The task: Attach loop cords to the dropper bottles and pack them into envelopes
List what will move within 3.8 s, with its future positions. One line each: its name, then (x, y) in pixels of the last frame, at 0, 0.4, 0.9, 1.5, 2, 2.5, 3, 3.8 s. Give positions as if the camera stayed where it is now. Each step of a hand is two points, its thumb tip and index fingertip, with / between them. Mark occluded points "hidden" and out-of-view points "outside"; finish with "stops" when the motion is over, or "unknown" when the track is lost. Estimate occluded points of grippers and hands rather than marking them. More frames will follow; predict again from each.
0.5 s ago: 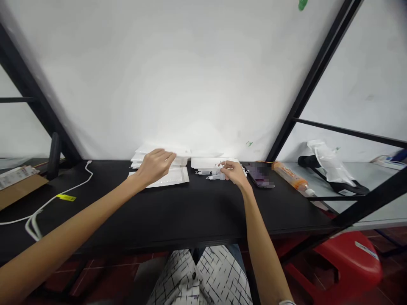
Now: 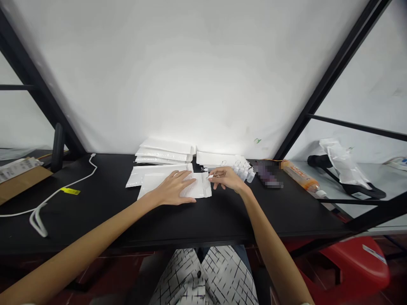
small translucent dropper bottle: hidden hidden hidden (216, 174) (219, 175) (216, 175) (205, 178) hidden
left hand: (192, 200)/(194, 182) (196, 193)/(197, 181) (195, 188)/(197, 177) (193, 187)/(195, 177) stops
right hand: (208, 180)/(209, 178) (211, 182)/(213, 185) (202, 184)/(198, 187) (220, 178)/(215, 174) (218, 170)/(217, 173) (212, 167)/(212, 168) (205, 173)/(209, 180) (202, 177)/(200, 180)

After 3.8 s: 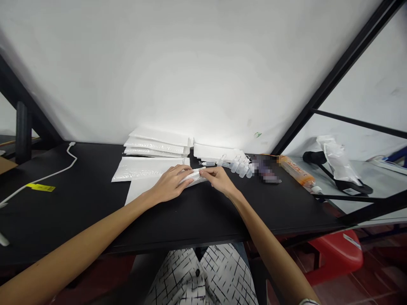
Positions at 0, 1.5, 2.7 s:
white padded envelope: (163, 185) (163, 180) (153, 161)
left hand: (192, 179)/(196, 173) (191, 180)/(194, 167) (175, 171)/(177, 156)
right hand: (202, 172)/(199, 175) (206, 164)/(204, 170) (209, 156)/(208, 158)

